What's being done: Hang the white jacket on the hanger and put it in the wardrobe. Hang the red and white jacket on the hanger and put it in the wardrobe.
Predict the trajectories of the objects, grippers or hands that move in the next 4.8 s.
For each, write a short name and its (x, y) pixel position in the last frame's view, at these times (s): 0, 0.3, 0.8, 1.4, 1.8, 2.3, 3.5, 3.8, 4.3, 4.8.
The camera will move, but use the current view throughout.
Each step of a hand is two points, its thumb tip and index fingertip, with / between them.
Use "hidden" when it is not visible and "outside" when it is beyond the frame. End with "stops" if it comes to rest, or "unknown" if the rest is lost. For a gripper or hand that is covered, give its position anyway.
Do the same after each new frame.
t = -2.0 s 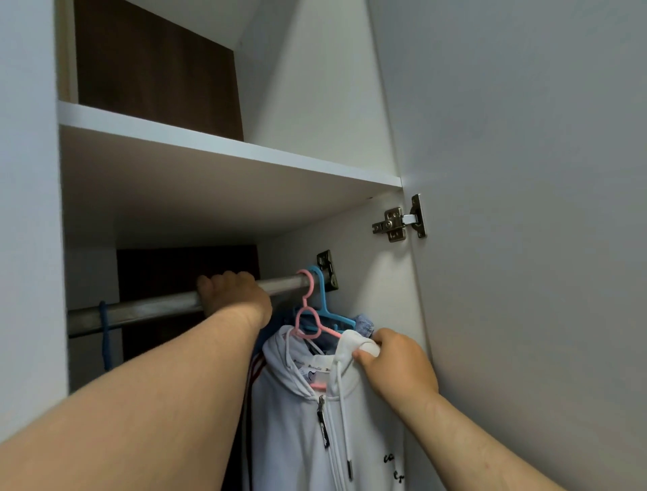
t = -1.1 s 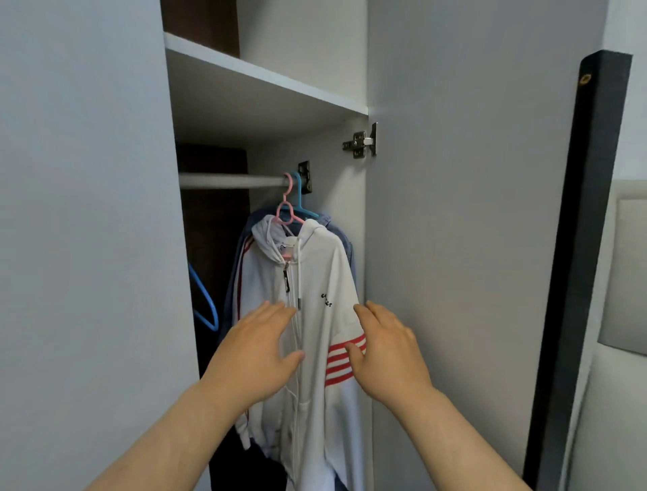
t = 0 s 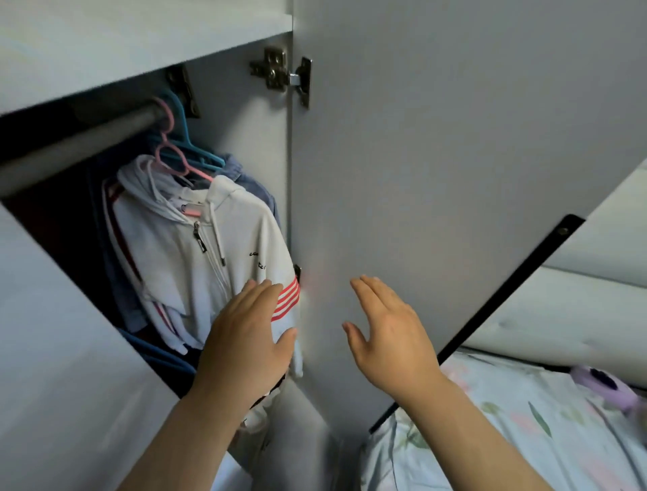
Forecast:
left hand: (293, 326)/(279, 282) (305, 342)/(293, 282) (385, 397)/(379, 334) outside outside outside unknown
right hand: (349, 327)/(356, 283) (395, 365)/(408, 308) (522, 425)/(542, 369) outside outside unknown

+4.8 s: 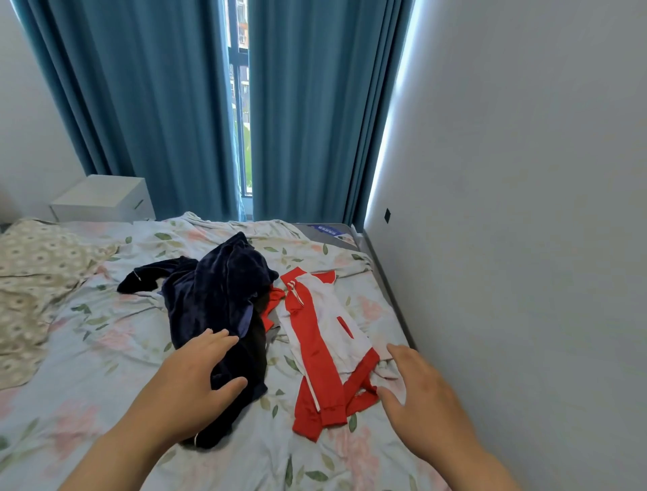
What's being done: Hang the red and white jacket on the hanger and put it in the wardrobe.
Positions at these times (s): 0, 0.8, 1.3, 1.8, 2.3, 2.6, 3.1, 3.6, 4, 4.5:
red and white jacket: (323, 346) (323, 346) (323, 346) (323, 346) (323, 346) (315, 324) (314, 322) (311, 334) (335, 334) (366, 328)
left hand: (248, 373)/(238, 324) (287, 334)/(276, 298) (326, 301)/(312, 274) (305, 288)/(295, 272) (298, 312)/(291, 309) (297, 295)/(283, 302) (294, 304)/(292, 307) (299, 313)/(301, 310) (327, 312)/(328, 305) (351, 310)/(357, 291)
right hand: (376, 383)/(388, 340) (370, 334)/(374, 304) (388, 300)/(388, 276) (365, 288)/(368, 274) (328, 313)/(330, 304) (313, 295)/(327, 288) (315, 296)/(322, 294) (321, 317)/(319, 311) (348, 311)/(347, 304) (391, 314)/(390, 302)

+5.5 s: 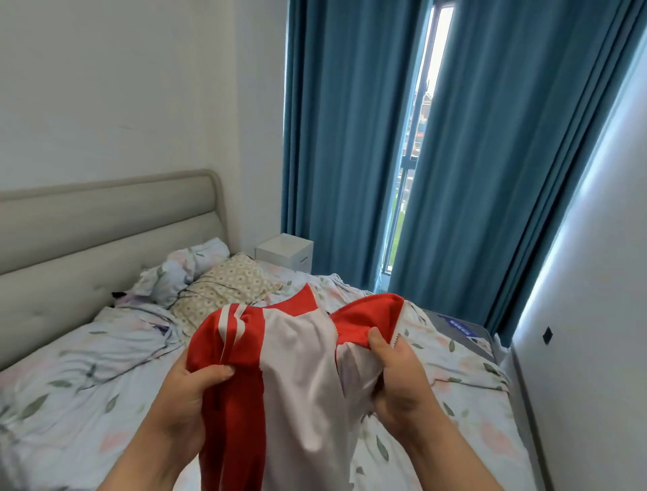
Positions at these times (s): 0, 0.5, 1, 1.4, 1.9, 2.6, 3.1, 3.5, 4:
red and white jacket: (288, 390) (214, 378) (166, 404) (75, 456) outside outside outside outside outside
left hand: (235, 378)/(242, 341) (174, 357)/(174, 319) (192, 386)/(190, 341) (102, 436)/(50, 432) outside outside outside outside outside
right hand: (365, 330)/(355, 327) (294, 304)/(266, 309) (204, 377)/(192, 366) (109, 437)/(64, 406) outside outside outside outside outside

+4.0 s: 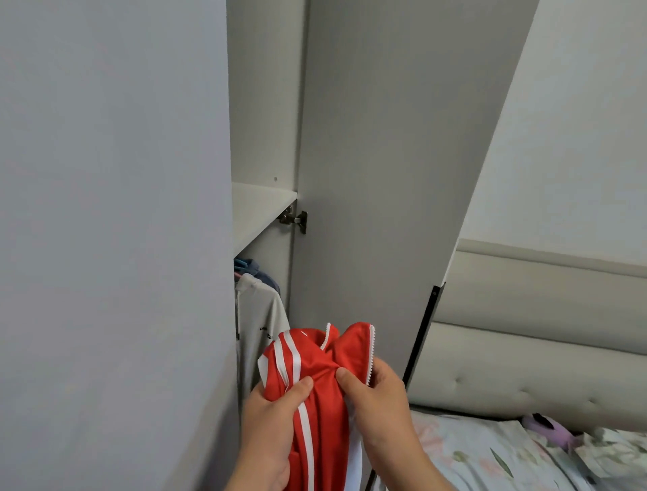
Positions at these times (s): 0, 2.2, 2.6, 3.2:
right hand: (337, 373)/(333, 365) (175, 385)/(187, 394) unknown

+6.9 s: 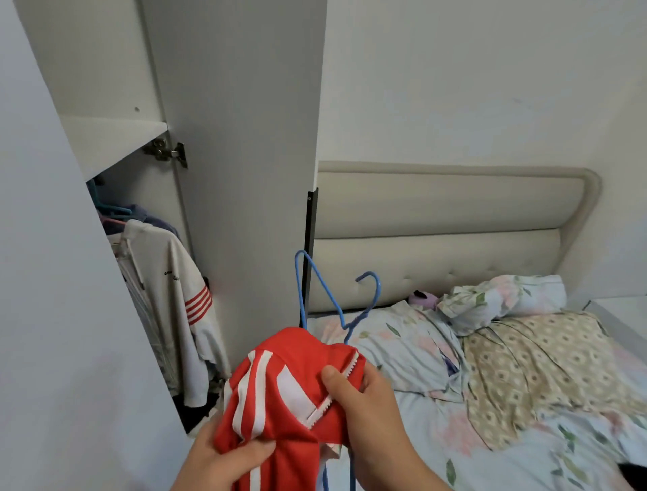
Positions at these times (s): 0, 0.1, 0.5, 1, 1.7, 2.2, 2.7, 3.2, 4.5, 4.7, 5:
red and white jacket: (288, 410) (295, 401) (324, 359) (370, 309) (494, 339) (566, 385) (613, 456) outside outside stops
blue wire hanger: (334, 314) (346, 305) (348, 264) (434, 254) outside outside outside outside hidden hidden outside
right hand: (318, 374)/(319, 360) (331, 360)/(328, 345) (324, 310)/(323, 303) (410, 262)/(419, 257) outside outside outside outside unknown

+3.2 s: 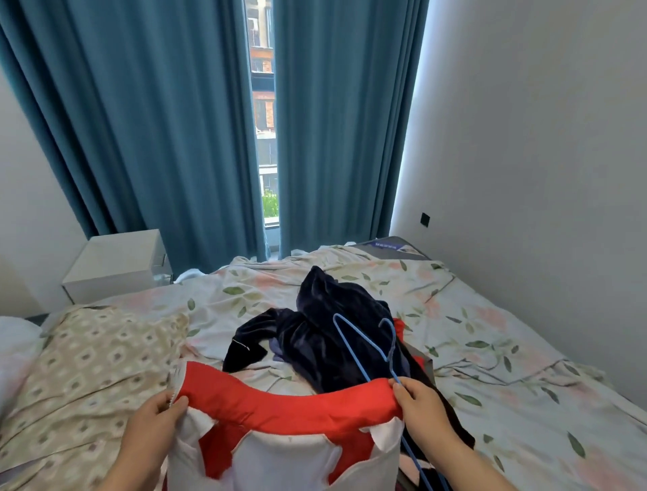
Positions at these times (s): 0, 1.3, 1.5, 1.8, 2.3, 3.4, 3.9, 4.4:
red and white jacket: (285, 440) (289, 469) (289, 469) (292, 474) (283, 476) outside outside outside
blue wire hanger: (382, 375) hidden hidden (303, 451) (280, 449) (287, 449) (282, 451) (282, 451)

